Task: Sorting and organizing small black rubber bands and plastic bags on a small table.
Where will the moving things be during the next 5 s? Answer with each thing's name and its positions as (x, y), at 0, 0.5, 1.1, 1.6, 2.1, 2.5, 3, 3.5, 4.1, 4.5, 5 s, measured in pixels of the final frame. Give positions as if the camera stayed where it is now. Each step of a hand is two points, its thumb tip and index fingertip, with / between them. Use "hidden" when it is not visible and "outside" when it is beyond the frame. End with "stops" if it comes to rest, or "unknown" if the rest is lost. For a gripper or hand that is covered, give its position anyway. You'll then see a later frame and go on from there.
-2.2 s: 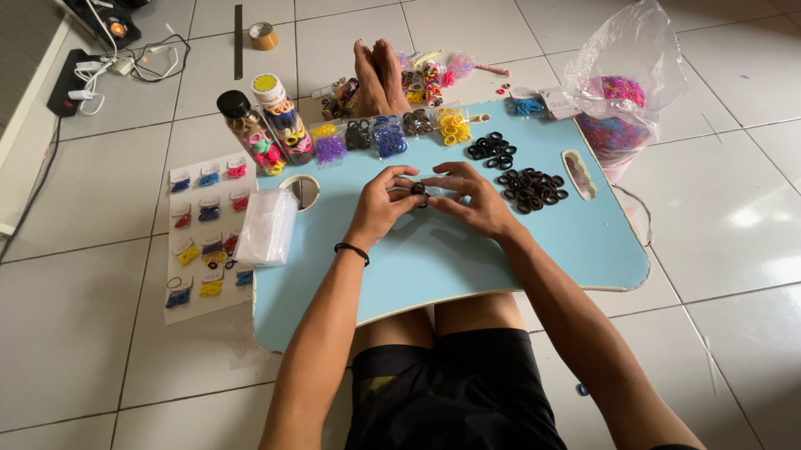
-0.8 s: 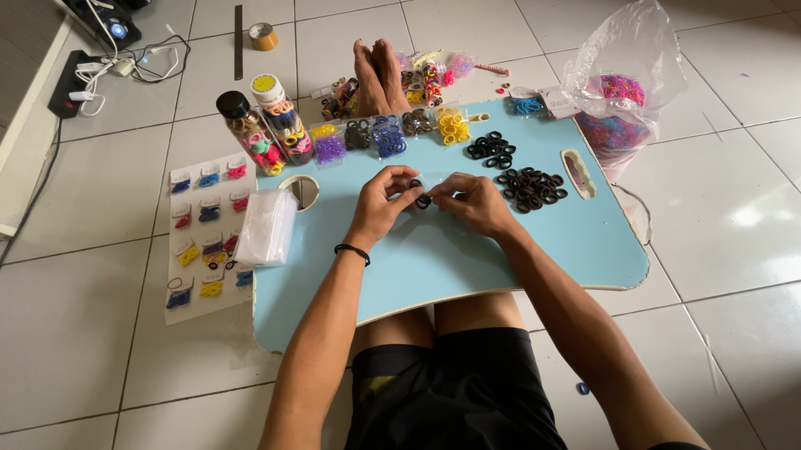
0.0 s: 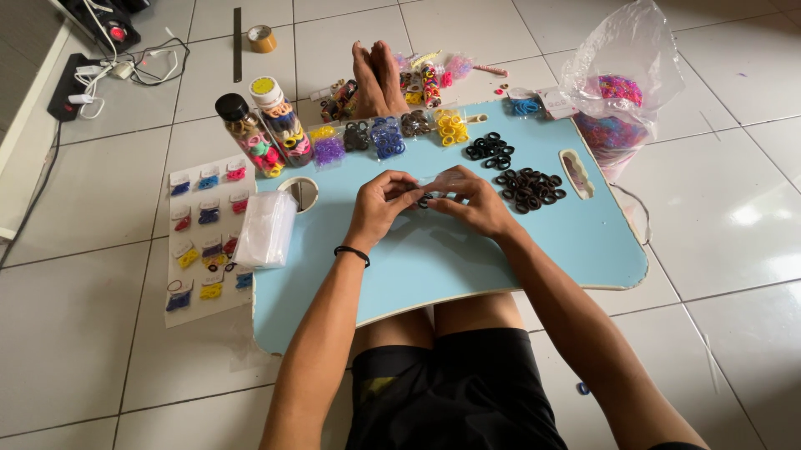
black rubber band: hidden hidden hidden hidden hidden (464, 157) (455, 167) (429, 187) hidden hidden hidden
left hand: (422, 191)/(415, 182) (421, 189)/(416, 180) (417, 183)/(413, 176) (411, 180)/(406, 172) (409, 176)/(404, 170) (411, 179)/(406, 171) (416, 182)/(410, 174) (414, 183)/(409, 176) (420, 190)/(414, 177) stops
right hand: (431, 203)/(424, 186) (431, 205)/(428, 192) (430, 207)/(429, 191) (505, 146)/(506, 140) (499, 167)/(500, 159) (465, 154)/(466, 145) (457, 163)/(459, 156) (444, 183)/(444, 177) (435, 210)/(424, 184) (434, 202)/(426, 181) (428, 209)/(419, 186)

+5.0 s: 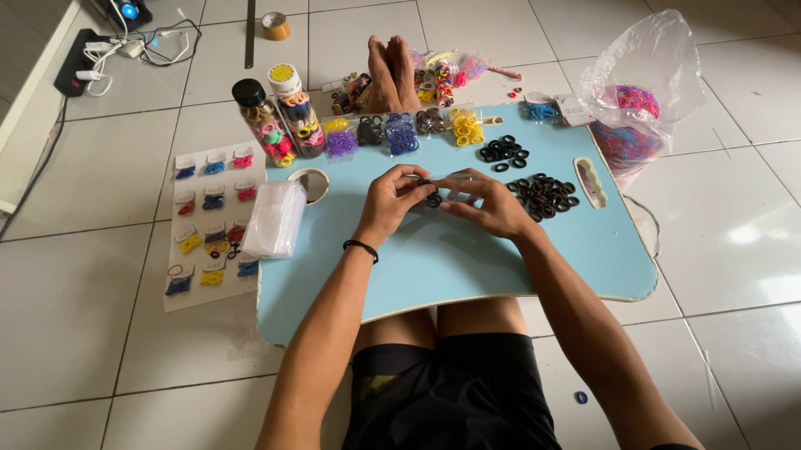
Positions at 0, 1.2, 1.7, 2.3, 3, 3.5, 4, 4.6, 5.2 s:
left hand: (434, 187)/(428, 175) (431, 187)/(427, 175) (434, 194)/(433, 180) (435, 193)/(433, 180) (432, 187)/(428, 173) (431, 192)/(425, 167) (431, 190)/(419, 164) (428, 186)/(415, 164) (432, 194)/(425, 166)
right hand: (441, 208)/(433, 184) (453, 192)/(451, 181) (450, 192)/(453, 183) (453, 192)/(453, 184) (451, 194)/(450, 183) stops

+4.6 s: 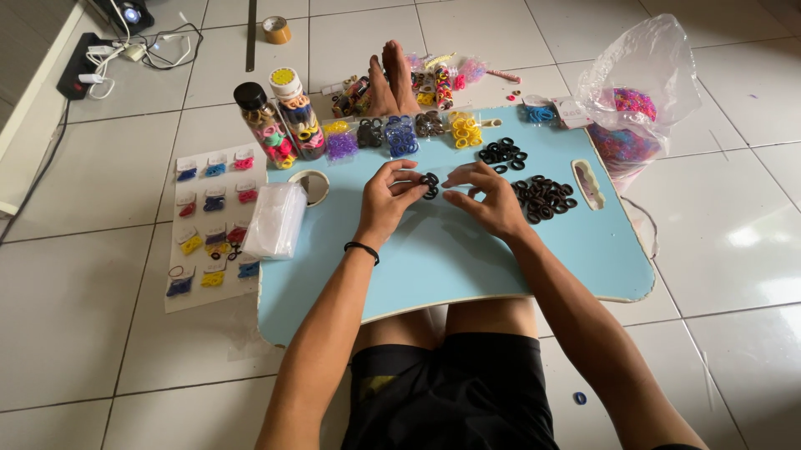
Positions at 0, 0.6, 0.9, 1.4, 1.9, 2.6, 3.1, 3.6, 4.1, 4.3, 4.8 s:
black rubber band: hidden hidden hidden hidden hidden (482, 159) (477, 163) (464, 177) (442, 189) stops
left hand: (428, 188)/(415, 165) (432, 196)/(424, 168) (432, 196)/(429, 174) (432, 196)/(430, 180) (423, 175)/(418, 170) stops
right hand: (445, 195)/(444, 181) (446, 194)/(444, 184) (447, 191)/(445, 177) (443, 194)/(441, 179) (501, 167)/(502, 162) (487, 160)/(487, 154) (480, 162)/(480, 156) (475, 165)/(465, 168) (450, 191)/(449, 183) (450, 196)/(449, 186) (447, 199)/(444, 186)

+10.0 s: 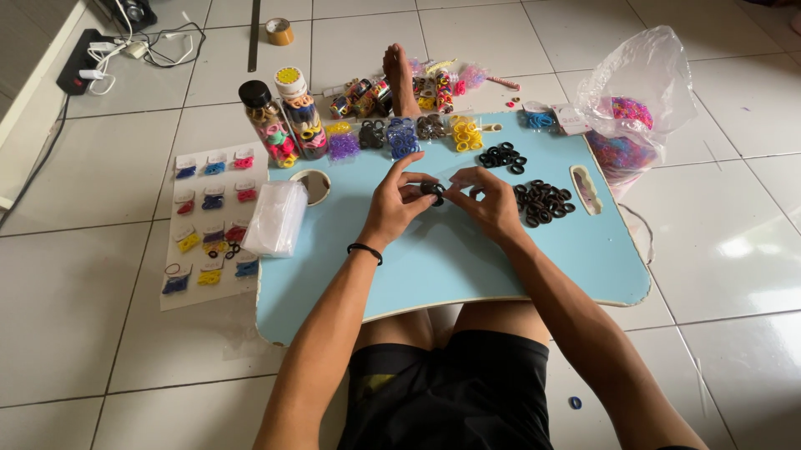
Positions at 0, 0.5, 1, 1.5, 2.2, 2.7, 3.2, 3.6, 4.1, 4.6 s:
small clear plastic bag of black bands: (433, 191) (430, 192) (431, 190) (430, 191) (422, 184) (418, 179) (430, 192) stops
black rubber band: hidden hidden hidden hidden hidden hidden (467, 154) (442, 164) hidden hidden
left hand: (434, 199)/(423, 155) (432, 199)/(424, 161) (433, 197)/(422, 160) (433, 197)/(423, 160) (423, 191)/(414, 166) (425, 187)/(418, 164) (436, 201)/(434, 173) (437, 201)/(435, 172) (438, 206)/(436, 180) (434, 207)/(433, 167)
right hand: (448, 192)/(453, 180) (442, 206)/(442, 186) (447, 194)/(447, 181) (448, 195)/(446, 188) (509, 160)/(510, 148) (489, 171)/(493, 165) (467, 159)/(475, 150) (441, 171)/(446, 164) (431, 202)/(430, 193) (432, 196)/(433, 188)

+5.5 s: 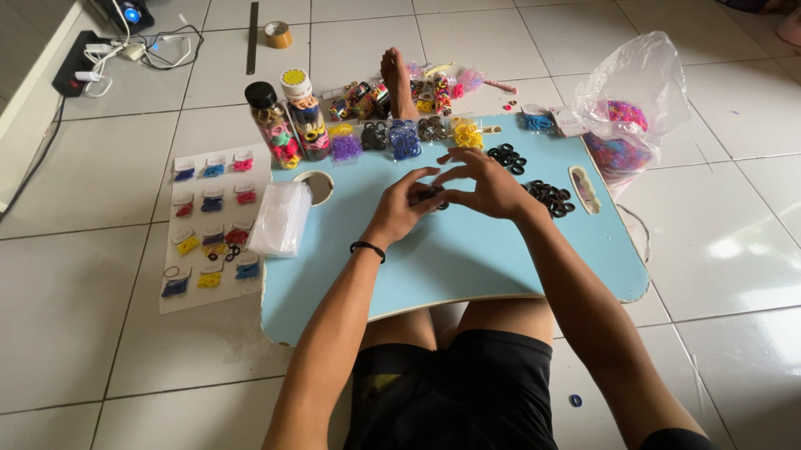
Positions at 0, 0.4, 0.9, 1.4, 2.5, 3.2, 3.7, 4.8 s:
black rubber band: hidden (501, 151) (495, 141) (438, 182) hidden hidden hidden hidden
black rubber band: hidden hidden hidden hidden hidden hidden (446, 160) (431, 180)
right hand: (440, 198)/(436, 185) (506, 160)/(505, 150) (496, 146)/(497, 139) (450, 179)/(449, 171) (451, 181)/(452, 178) (506, 165)/(505, 161) (447, 156)/(449, 150) (441, 188)/(449, 184)

